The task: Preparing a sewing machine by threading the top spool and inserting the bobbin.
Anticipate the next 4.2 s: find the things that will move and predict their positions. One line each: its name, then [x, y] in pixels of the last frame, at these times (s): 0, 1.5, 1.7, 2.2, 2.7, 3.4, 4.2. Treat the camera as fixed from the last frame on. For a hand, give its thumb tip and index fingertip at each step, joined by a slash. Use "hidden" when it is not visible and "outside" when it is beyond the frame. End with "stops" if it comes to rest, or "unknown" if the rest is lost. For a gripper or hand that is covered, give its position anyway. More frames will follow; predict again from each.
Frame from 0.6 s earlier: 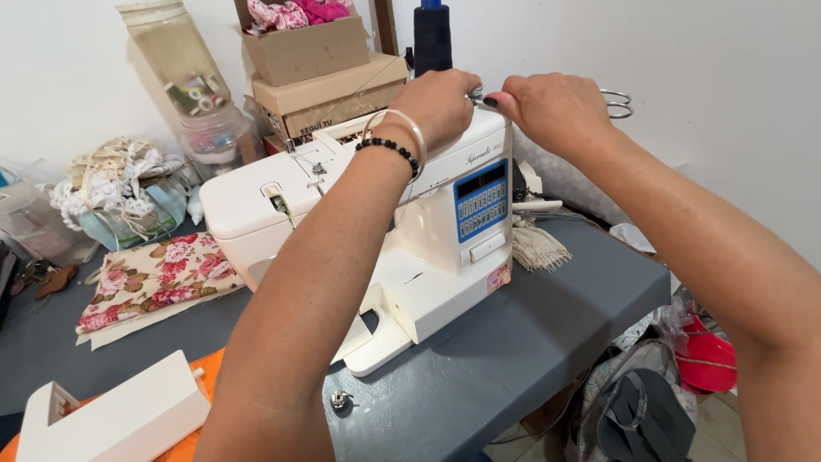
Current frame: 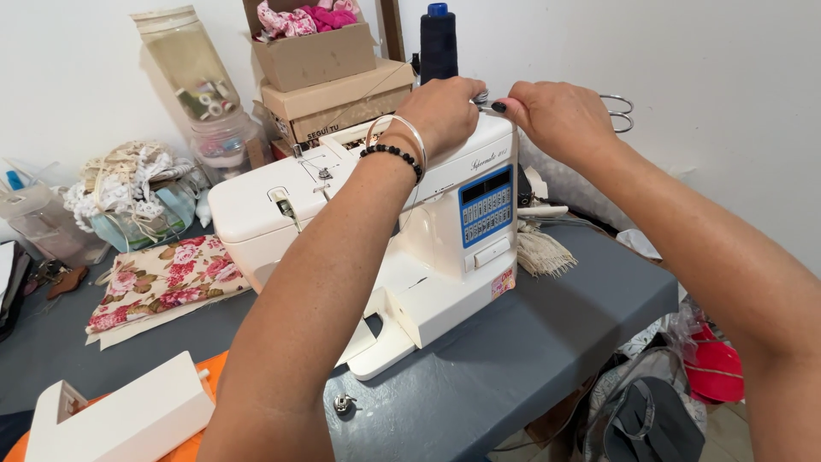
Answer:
silver metal scissors: [613, 113] [618, 109] [615, 122] [611, 134] [612, 128] [609, 127] [606, 134]
left hand: [464, 105]/[483, 89] [462, 105]/[480, 107] [466, 104]/[484, 92] [463, 102]/[480, 85] [469, 102]/[482, 98] [467, 102]/[483, 92] [464, 105]/[479, 109]

